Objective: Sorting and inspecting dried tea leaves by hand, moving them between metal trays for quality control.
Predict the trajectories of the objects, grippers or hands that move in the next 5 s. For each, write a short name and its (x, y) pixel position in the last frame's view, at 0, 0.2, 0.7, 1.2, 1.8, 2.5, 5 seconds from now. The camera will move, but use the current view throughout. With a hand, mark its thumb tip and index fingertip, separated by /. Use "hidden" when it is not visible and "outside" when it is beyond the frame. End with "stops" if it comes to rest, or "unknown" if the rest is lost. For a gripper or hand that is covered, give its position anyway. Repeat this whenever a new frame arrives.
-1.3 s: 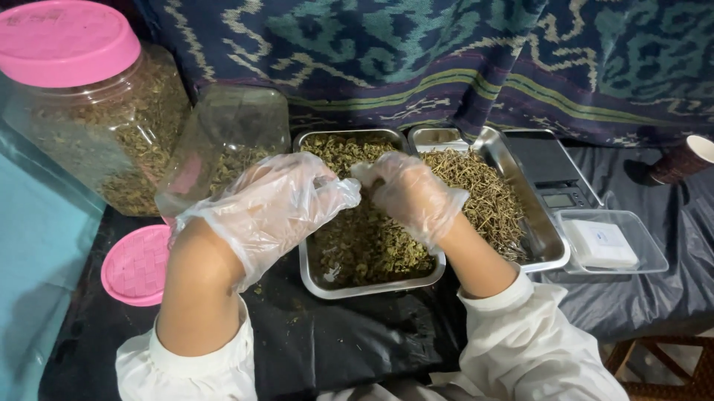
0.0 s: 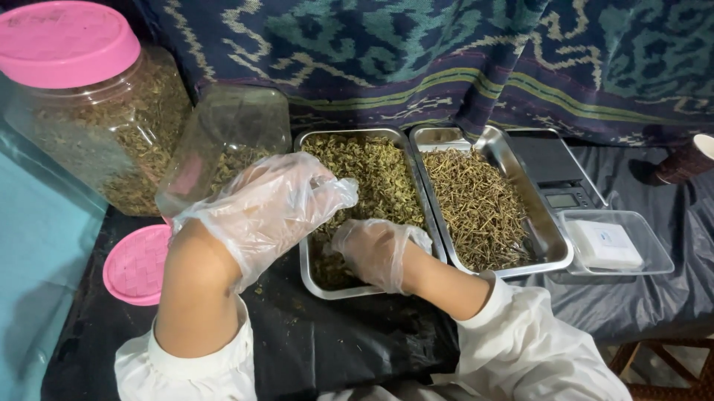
pinch of dried tea leaves and stems: hidden (349, 223) (365, 184) (366, 189) (367, 196) (397, 174) (390, 178)
right hand: (337, 255)/(351, 238) (372, 237)/(397, 242) (380, 207)/(368, 180) (405, 177)/(394, 171) (368, 189)/(389, 214) (430, 173)/(412, 165) (402, 180)/(386, 170)

